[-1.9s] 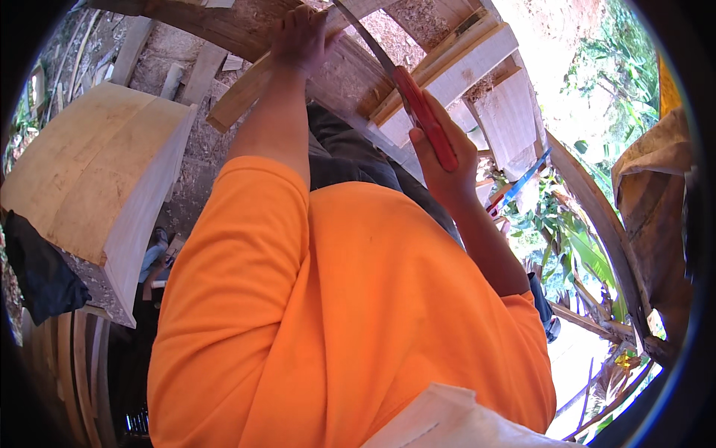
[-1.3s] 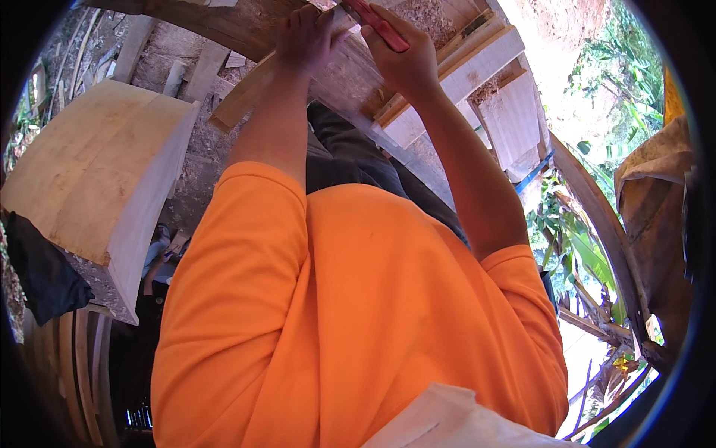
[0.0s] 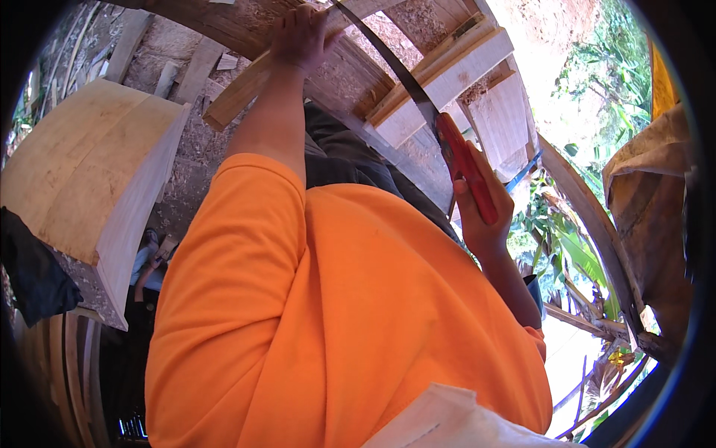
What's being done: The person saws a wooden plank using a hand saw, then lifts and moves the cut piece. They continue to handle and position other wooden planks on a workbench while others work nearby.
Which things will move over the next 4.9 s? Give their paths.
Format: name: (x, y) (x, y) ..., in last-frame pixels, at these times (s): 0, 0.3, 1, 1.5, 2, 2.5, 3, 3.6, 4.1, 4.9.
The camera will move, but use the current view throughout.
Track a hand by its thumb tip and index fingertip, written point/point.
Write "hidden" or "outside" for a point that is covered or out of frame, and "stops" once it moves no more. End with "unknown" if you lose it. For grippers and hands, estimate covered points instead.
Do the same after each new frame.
hand saw with red handle and dark blade: (432, 114) (426, 101) (394, 58) (442, 148) (434, 146) (498, 78) outside hidden outside (89, 28)
thin pale brown wooden slats: (254, 78) (252, 80) (261, 74) (273, 63) (259, 82) (141, 235) (83, 364) (35, 335) (27, 280) (26, 278)
left hand: (341, 30)/(324, 12) (335, 30)/(316, 11) (342, 34)/(320, 17) (280, 72)/(249, 29) (259, 110)/(235, 88) (191, 239)/(166, 228) (91, 325)/(86, 305) (42, 303)/(42, 308) (35, 273)/(31, 279) (76, 306)/(76, 305)
right hand: (456, 182)/(469, 145) (455, 171)/(468, 129) (413, 94)/(421, 74) (454, 197)/(460, 175) (461, 195)/(464, 168) (527, 141)/(517, 120) (554, 64)/outside outside outside (112, 4)/outside

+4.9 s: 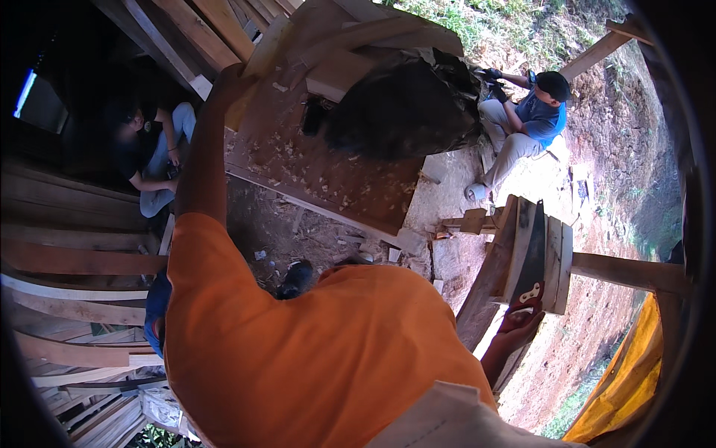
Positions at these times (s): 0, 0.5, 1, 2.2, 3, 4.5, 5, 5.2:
hand saw with red handle and dark blade: (530, 272) (530, 291) (518, 292) (503, 220) (405, 127) (289, 162) stops
short yellowish wooden plank: (255, 69) (293, 35) (345, 42) (353, 289) (232, 248) (454, 334) (442, 402) (438, 415)
left hand: (258, 76)/(249, 70) (283, 31)/(288, 33) (309, 18)/(323, 13) (325, 249)/(331, 227) (242, 203)/(255, 187) (368, 259)/(392, 223) (435, 355)/(449, 354) (441, 369)/(449, 368)
right hand: (542, 313)/(535, 300) (539, 328)/(536, 317) (528, 327)/(526, 315) (499, 273)/(506, 245) (424, 262)/(428, 203) (400, 278)/(392, 268) (443, 380)/(438, 366) (442, 406)/(440, 394)

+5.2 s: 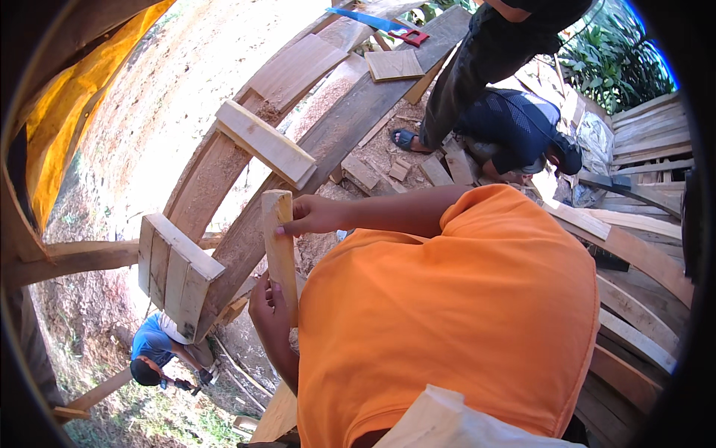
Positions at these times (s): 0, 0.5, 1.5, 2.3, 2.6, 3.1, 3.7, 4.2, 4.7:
short yellowish wooden plank: (281, 258) (319, 227) (306, 251) (324, 248) (358, 225) (319, 225) (284, 287) (297, 375) (322, 407)
left hand: (277, 288)/(268, 274) (285, 247)/(282, 242) (263, 255)/(264, 257) (246, 241)/(251, 243) (230, 250)/(239, 250) (272, 240)/(280, 240) (281, 314)/(294, 313) (320, 380)/(321, 373) (347, 412)/(347, 404)
right hand: (277, 236)/(279, 237) (333, 215)/(332, 220) (320, 254)/(317, 252) (358, 230)/(352, 234) (380, 220)/(380, 223) (349, 208)/(346, 212) (289, 245)/(296, 247) (247, 347)/(259, 341) (283, 371)/(292, 363)

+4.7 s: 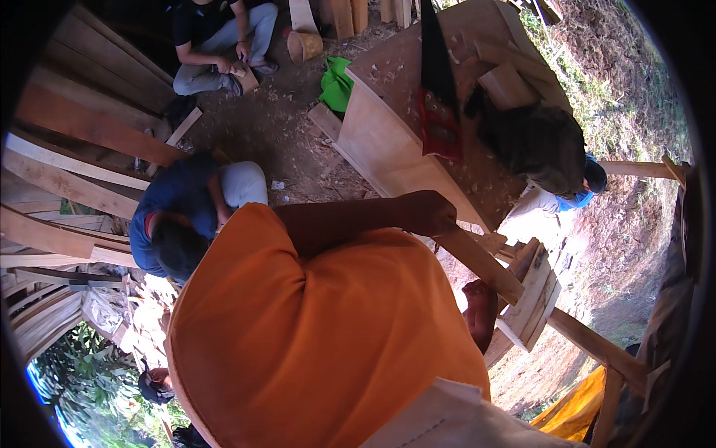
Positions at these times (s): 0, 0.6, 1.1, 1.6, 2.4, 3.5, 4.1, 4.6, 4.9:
short yellowish wooden plank: (475, 258) (473, 232) (483, 235) (506, 235) (487, 203) (485, 346) (463, 366) (473, 356) (488, 348)
left hand: (453, 228)/(446, 226) (428, 203)/(424, 193) (448, 192)/(441, 188) (471, 193)/(468, 179) (450, 172)/(446, 157) (478, 329)/(494, 324) (471, 351)/(473, 349) (485, 333)/(484, 321) (487, 326)/(483, 314)
right hand: (486, 281)/(475, 286) (495, 234)/(488, 231) (483, 261)/(477, 250) (520, 262)/(509, 252) (518, 257)/(511, 245) (483, 357)/(484, 346) (468, 375)/(465, 364) (473, 373)/(472, 359) (482, 368)/(484, 355)

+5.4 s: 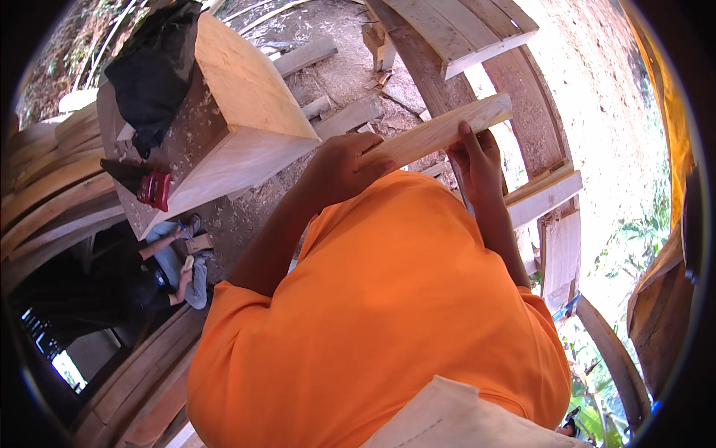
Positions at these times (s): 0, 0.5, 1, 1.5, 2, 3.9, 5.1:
hand saw with red handle and dark blade: (140, 183) (140, 183) (140, 183) (140, 183) (139, 175) (149, 198) (217, 92)
short yellowish wooden plank: (431, 134) (365, 122) (297, 57) (125, 192) (117, 238) (154, 202) (139, 203)
left hand: (390, 165)/(377, 154) (327, 163)/(328, 162) (239, 132)/(253, 128) (143, 240)/(158, 224) (146, 259)/(141, 262) (159, 236)/(169, 228) (153, 222)/(132, 221)
right hand: (464, 122)/(460, 122) (426, 107)/(415, 101) (398, 114)/(386, 109) (182, 185)/(176, 176) (169, 213)/(156, 198) (160, 204)/(153, 185) (278, 88)/(285, 60)

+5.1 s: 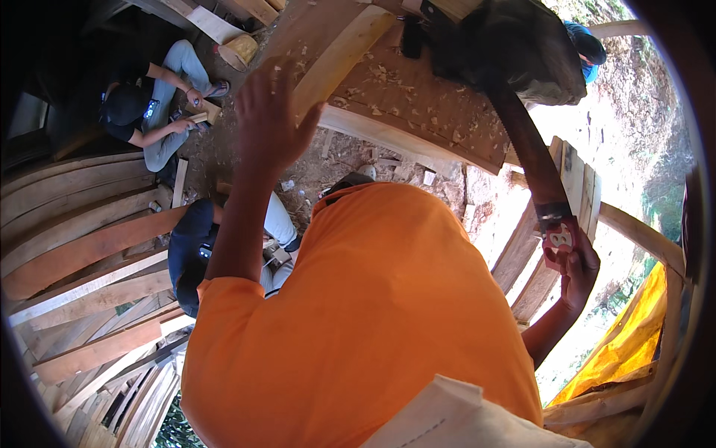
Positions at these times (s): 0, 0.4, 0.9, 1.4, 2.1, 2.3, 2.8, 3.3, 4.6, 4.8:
hand saw with red handle and dark blade: (534, 157) (504, 146) (529, 132) (443, 62) (369, 67) (376, 70) stops
thin pale brown wooden slats: hidden hidden hidden outside outside outside outside outside (394, 2) (337, 10)
short yellowish wooden plank: (333, 65) (352, 42) (352, 41) (276, 55) (336, 55) (445, 51) (566, 225) (556, 263) hidden hidden
black plastic bag: (512, 47) (512, 47) (512, 47) (512, 47) (512, 47) (512, 47) (512, 47) (512, 47) (519, 38) (565, 46)
left hand: (317, 101)/(291, 63) (349, 120)/(343, 69) (350, 102)/(353, 58) (288, 72)/(258, 53) (331, 49)/(317, 32) (453, 60)/(444, 40) outside outside (367, 136)/(355, 89) (332, 128)/(323, 92)
right hand: (569, 247)/(570, 221) (541, 249)/(546, 221) (553, 233)/(548, 202) (499, 174)/(498, 135) (412, 120)/(406, 94) (443, 124)/(439, 95) (532, 235)/(539, 225) (534, 264)/(535, 258) (571, 48)/(567, 42) (632, 44)/(629, 36)

